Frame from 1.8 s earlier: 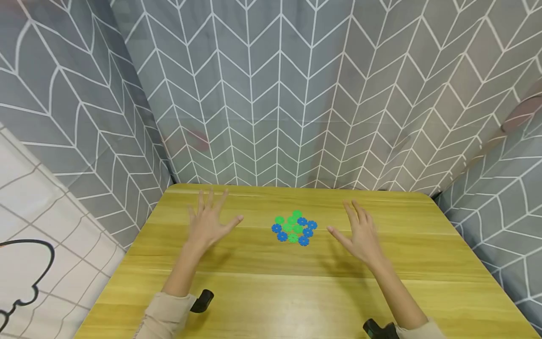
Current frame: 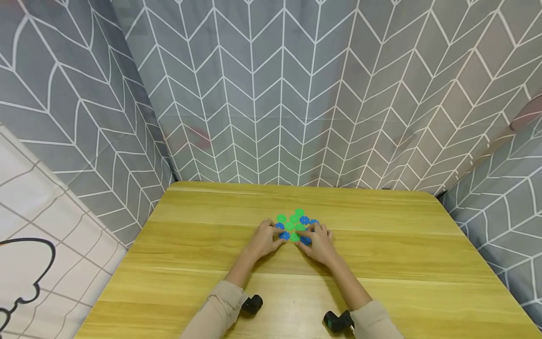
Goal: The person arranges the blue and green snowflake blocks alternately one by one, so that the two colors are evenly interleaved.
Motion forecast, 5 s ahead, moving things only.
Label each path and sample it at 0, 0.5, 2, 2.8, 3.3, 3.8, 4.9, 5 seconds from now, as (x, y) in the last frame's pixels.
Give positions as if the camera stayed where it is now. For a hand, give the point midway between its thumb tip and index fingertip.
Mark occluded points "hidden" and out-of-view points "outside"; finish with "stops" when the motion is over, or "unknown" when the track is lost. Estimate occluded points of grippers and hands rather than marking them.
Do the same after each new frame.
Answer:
blue snowflake block: (285, 235) (284, 236) (265, 233) (200, 245) stops
green snowflake block: (295, 237) (293, 238) (293, 239) (293, 239) (291, 239) (271, 234) (220, 245) (218, 247)
left hand: (284, 238) (283, 239) (263, 237) (196, 248) stops
right hand: (294, 240) (295, 242) (295, 243) (294, 245) (293, 244) (273, 239) (219, 249) (218, 251)

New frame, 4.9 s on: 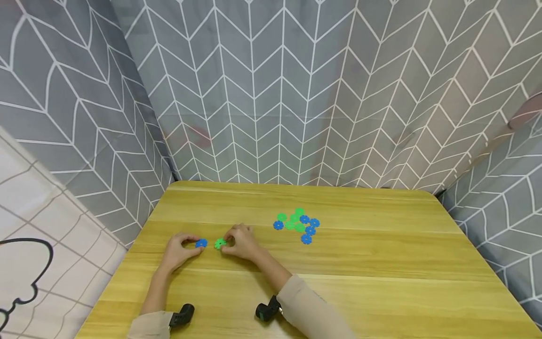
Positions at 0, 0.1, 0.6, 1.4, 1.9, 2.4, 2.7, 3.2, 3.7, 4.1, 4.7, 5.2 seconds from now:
green snowflake block: (220, 244) (218, 246) (213, 248) stops
left hand: (197, 246) (197, 247) (197, 246) (197, 247) (197, 247) (197, 247) (196, 247) (197, 248) (197, 247) (202, 248) (210, 252) (210, 251)
right hand: (220, 248) (218, 250) (212, 252) (208, 254) (208, 253) (209, 251) (227, 241) (273, 226) (277, 228) stops

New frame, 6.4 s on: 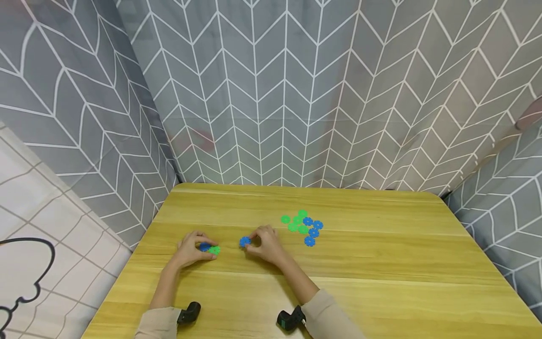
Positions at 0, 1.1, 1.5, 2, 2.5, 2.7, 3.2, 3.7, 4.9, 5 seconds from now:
blue snowflake block: (245, 242) (225, 256) stops
right hand: (244, 246) (224, 260) (222, 259) (222, 258) (259, 241) (281, 234) (296, 235) stops

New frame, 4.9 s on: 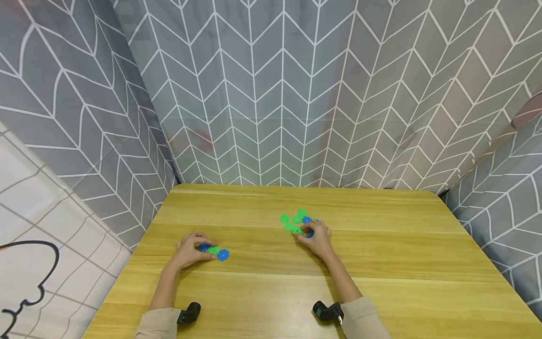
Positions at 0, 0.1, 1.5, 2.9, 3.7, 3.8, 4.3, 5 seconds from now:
green snowflake block: (296, 231) (297, 231) (296, 230) (258, 244) (237, 257) stops
left hand: (212, 253) (213, 253) (224, 256) stops
right hand: (297, 235) (297, 235) (297, 235) (257, 249) (234, 262) (233, 263) (230, 263) (295, 240)

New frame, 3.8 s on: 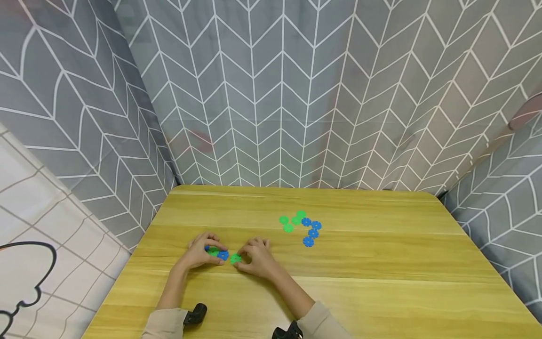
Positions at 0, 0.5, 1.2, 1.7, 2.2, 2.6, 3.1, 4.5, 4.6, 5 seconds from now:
right hand: (232, 264) (230, 264) (294, 241) (308, 244) stops

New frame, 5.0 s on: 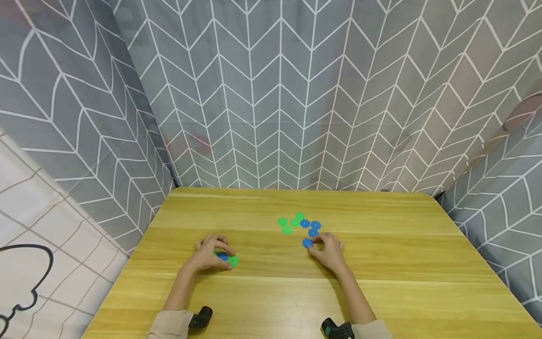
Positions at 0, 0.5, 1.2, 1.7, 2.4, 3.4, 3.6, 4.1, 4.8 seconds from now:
blue snowflake block: (307, 243) (307, 243) (274, 248) (248, 260) (243, 262) stops
right hand: (309, 248) (308, 247) (274, 253) (247, 265) (243, 267) (283, 232) (285, 231) (288, 233) (289, 234)

